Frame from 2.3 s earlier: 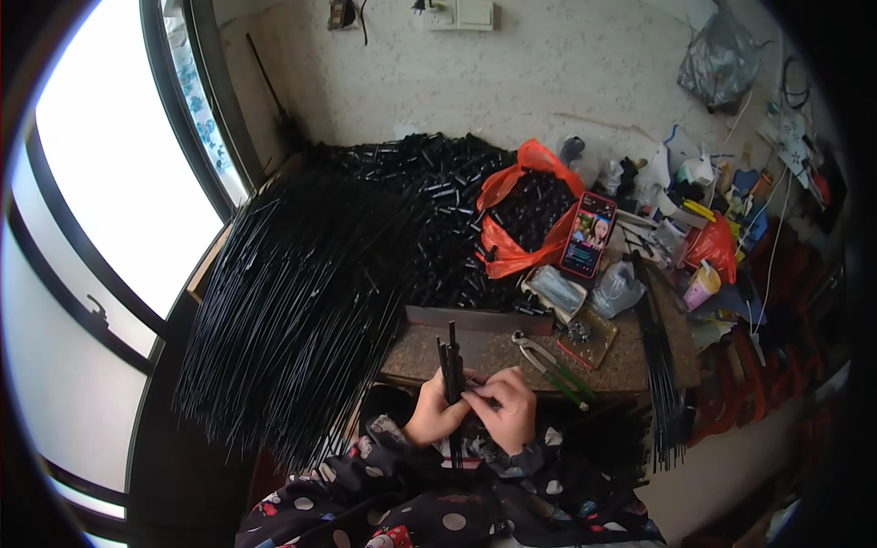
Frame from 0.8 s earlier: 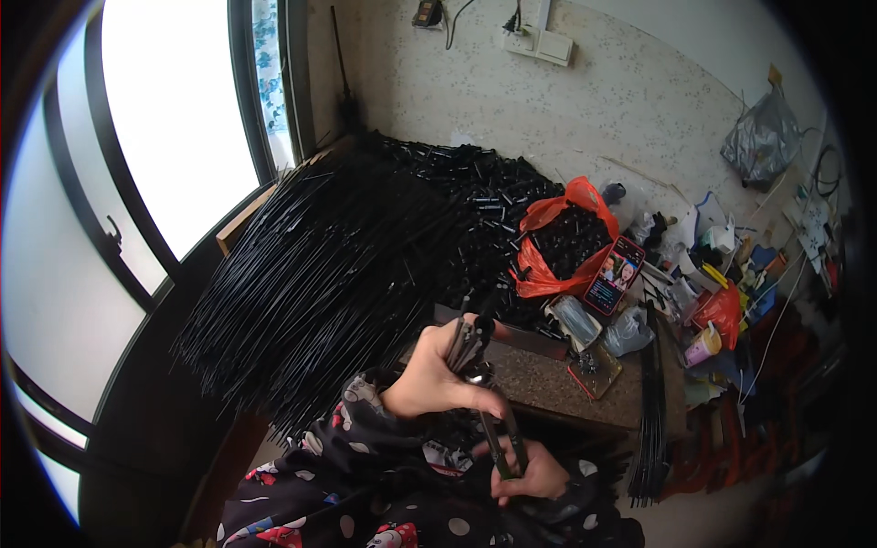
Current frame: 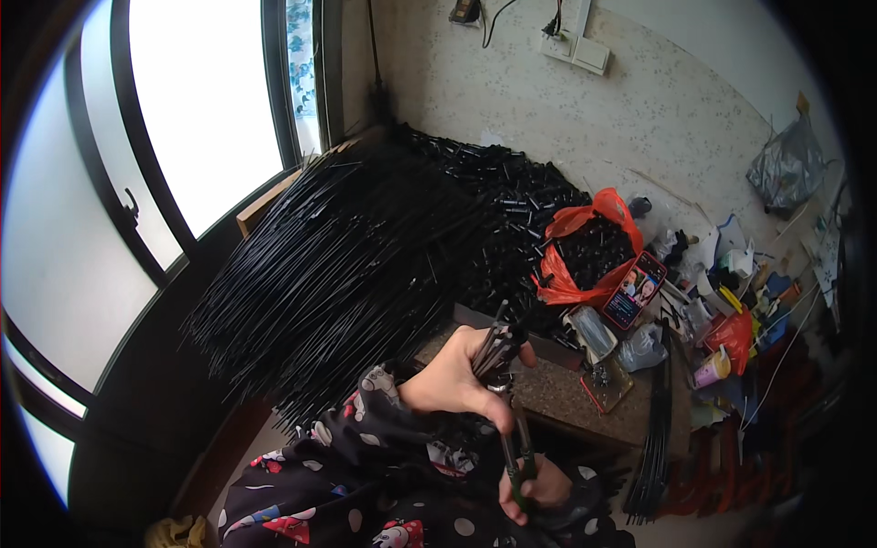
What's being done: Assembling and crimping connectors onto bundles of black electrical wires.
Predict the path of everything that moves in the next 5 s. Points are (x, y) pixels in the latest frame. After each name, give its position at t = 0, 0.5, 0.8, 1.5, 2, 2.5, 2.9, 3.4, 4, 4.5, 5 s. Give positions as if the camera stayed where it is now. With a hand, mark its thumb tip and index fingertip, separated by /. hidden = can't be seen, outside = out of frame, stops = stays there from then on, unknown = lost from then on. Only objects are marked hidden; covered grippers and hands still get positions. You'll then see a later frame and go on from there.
green-handled pincers: (517, 444) (517, 434) (508, 434) (514, 431) (545, 402) (512, 441) (516, 419) (528, 425) (503, 436) (509, 435) (589, 364)
black rib bundle with plastic hubs: (496, 353) (493, 351) (492, 352) (486, 353) (464, 346) (474, 353) (438, 336) (471, 345) (487, 349) (507, 359) (493, 367)
left hand: (508, 432)/(523, 363) (525, 407)/(522, 361) (522, 394)/(513, 367) (513, 384)/(503, 337) (482, 383)/(482, 364) (478, 389)/(489, 359) (476, 354)/(471, 338) (504, 415)/(499, 341) (517, 417)/(509, 362) (543, 401)/(525, 377) (533, 405)/(528, 360)
right hand: (507, 477)/(503, 459) (514, 468)/(499, 446) (496, 477)/(485, 468) (503, 462)/(510, 448) (569, 448)/(575, 435) (549, 466)/(518, 472) (508, 473)/(511, 445) (541, 449)/(548, 425) (492, 468)/(488, 452) (489, 474)/(487, 471) (593, 388)/(606, 377)

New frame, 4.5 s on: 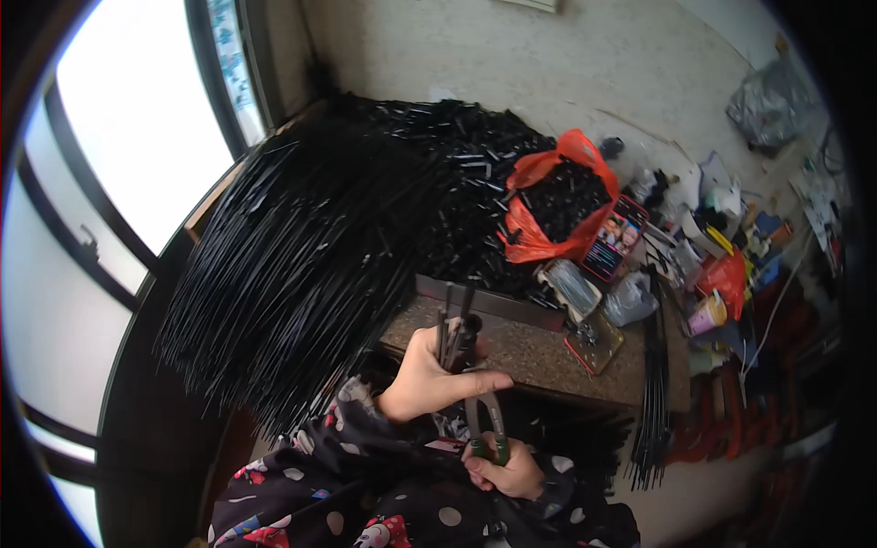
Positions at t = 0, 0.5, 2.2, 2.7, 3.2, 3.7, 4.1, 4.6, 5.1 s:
green-handled pincers: (484, 416) (574, 317) (624, 307) (600, 350) (608, 373) (577, 328) (489, 424) (513, 417) (494, 421)
black rib bundle with plastic hubs: (459, 342) (448, 350) (498, 368) (497, 381) (490, 384) (462, 372) (434, 332) (461, 343) (439, 348)
left hand: (506, 386)/(483, 359) (500, 386)/(489, 335) (523, 401)/(524, 351) (534, 420)/(525, 344) (527, 432)/(519, 343) (500, 402)/(502, 326) (484, 394)/(476, 340) (493, 378)/(478, 347) (492, 383)/(467, 355)
right hand: (467, 463)/(465, 458) (576, 346)/(588, 333) (576, 339)/(586, 335) (515, 395)/(535, 377) (504, 406)/(530, 389) (522, 394)/(524, 378) (492, 454)/(474, 429) (523, 434)/(526, 414) (495, 440)/(497, 406)

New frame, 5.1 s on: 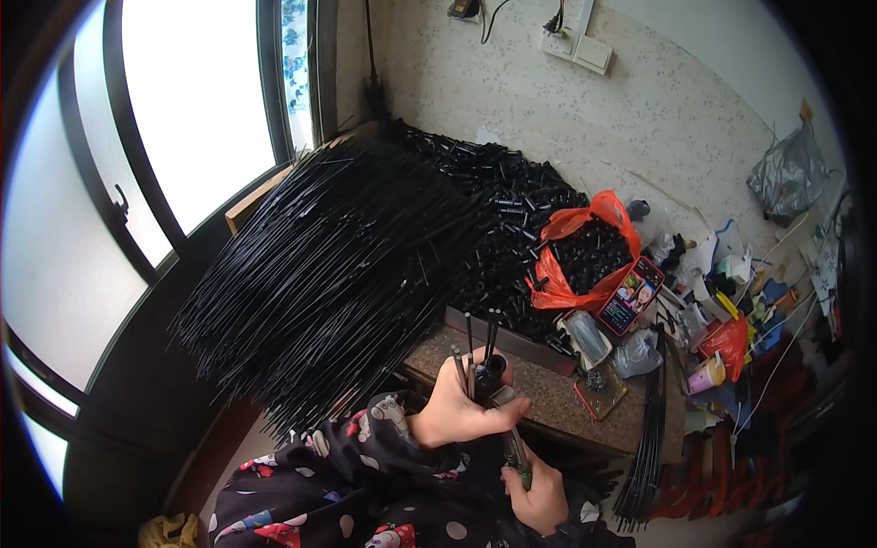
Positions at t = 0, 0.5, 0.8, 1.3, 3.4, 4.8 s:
green-handled pincers: (515, 447) (552, 401) (559, 404) (575, 410) stops
black rib bundle with plastic hubs: (484, 373) (442, 376) (418, 367) (542, 451) (499, 425) (543, 406)
left hand: (526, 409)/(507, 382) (474, 402)/(461, 393) (284, 265)/(311, 289) (460, 438)/(459, 452) (511, 388)/(522, 381) (535, 400)/(538, 392)
right hand: (509, 465)/(515, 435) (551, 422)/(569, 415) (548, 433)/(575, 401) (677, 459)/(649, 438) (527, 412)/(532, 401) (556, 405)/(560, 385)

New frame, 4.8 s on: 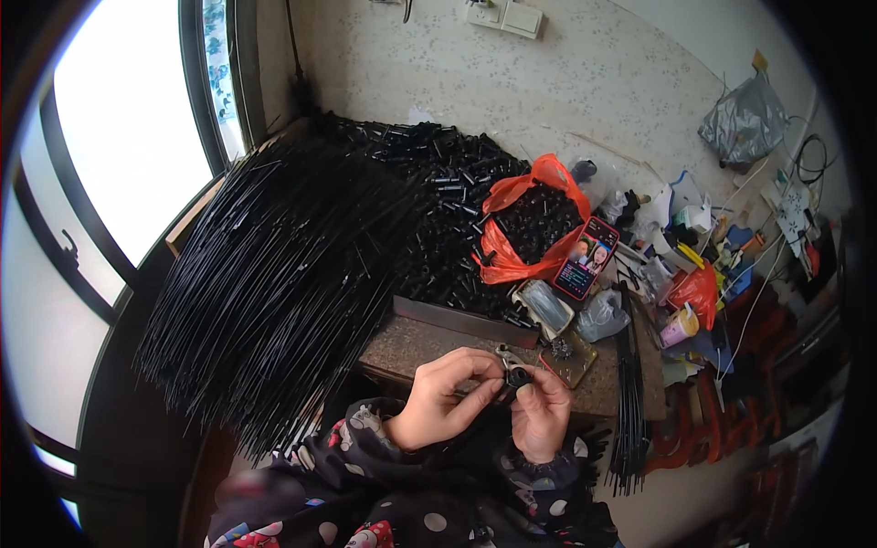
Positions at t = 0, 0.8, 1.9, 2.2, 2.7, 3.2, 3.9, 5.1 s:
green-handled pincers: (521, 364) (521, 364) (510, 385) (486, 407) (467, 442) (505, 426) (502, 433) (555, 334)
black rib bundle with plastic hubs: (504, 390) (485, 419) (455, 376) (410, 359) (419, 378) (457, 371) (443, 380) (453, 378)
left hand: (494, 385)/(495, 377) (484, 423)/(500, 413) (473, 373)/(490, 370) (399, 323)/(439, 318) (422, 353)/(463, 357) (487, 372)/(494, 362) (486, 423)/(477, 360) (494, 392)/(487, 352)
right hand: (519, 387)/(520, 365) (481, 428)/(496, 373) (514, 424)/(515, 409) (503, 458)/(517, 446) (514, 465)/(483, 474) (502, 471)/(483, 450) (504, 447)/(519, 405) (561, 357)/(569, 347)

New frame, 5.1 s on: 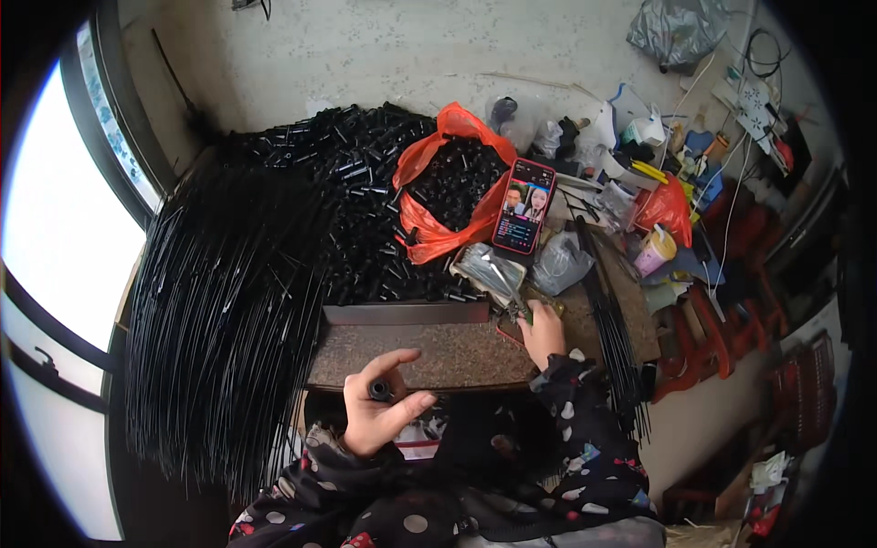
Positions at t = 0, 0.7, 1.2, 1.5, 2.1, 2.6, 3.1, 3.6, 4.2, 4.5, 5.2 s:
green-handled pincers: (507, 296) (541, 337) (544, 391) (543, 377) (519, 433) (456, 434) (465, 426) (440, 426) (459, 354) (460, 351) (508, 380)
black rib bundle with plastic hubs: (380, 392) (442, 395) (413, 424) (414, 430) (423, 418) (339, 396) (377, 393) (343, 400) (335, 418) (330, 435) hidden
left hand: (429, 397)/(412, 353) (491, 410)/(468, 345) (469, 442)/(426, 366) (471, 449)/(429, 371) (467, 434)/(436, 359) (399, 440)/(389, 356) (422, 399)/(407, 375) (402, 411)/(382, 376) (364, 421)/(380, 396) (223, 413)/(224, 325) (228, 320)/(224, 320)
right hand: (522, 319)/(528, 306) (470, 390)/(483, 374) (434, 428)/(456, 409) (436, 432)/(457, 408) (435, 419)/(456, 409) (463, 462)/(453, 446) (477, 464)/(465, 436) (444, 458)/(435, 419) (468, 374)/(489, 364) (466, 395)/(475, 357) (637, 318)/(646, 304)

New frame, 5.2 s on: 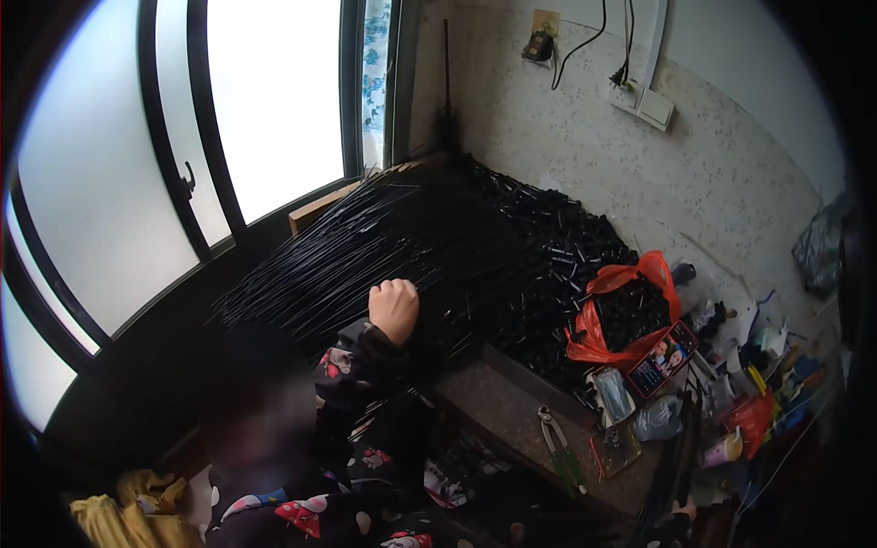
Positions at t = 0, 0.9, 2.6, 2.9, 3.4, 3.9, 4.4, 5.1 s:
bunch of thin black ribs: hidden (436, 225) (596, 322) (572, 372) (597, 354) (587, 359) (594, 346) (695, 348)
bunch of thin black ribs: hidden hidden hidden hidden hidden (443, 203) (580, 316) (539, 315)
left hand: (411, 297)/(408, 295) (422, 257)/(405, 252) (401, 294)/(400, 297) (398, 291)/(397, 290) (398, 292)/(396, 286) (432, 215)/(426, 205) (579, 349)/(561, 338) (555, 329)/(561, 340)
right hand: (676, 503)/(689, 496) (548, 455)/(551, 442) (565, 431)/(554, 419) (554, 449)/(549, 432) (561, 446)/(556, 434) (554, 440)/(551, 431) (541, 424)/(545, 412) (626, 435)/(622, 424)

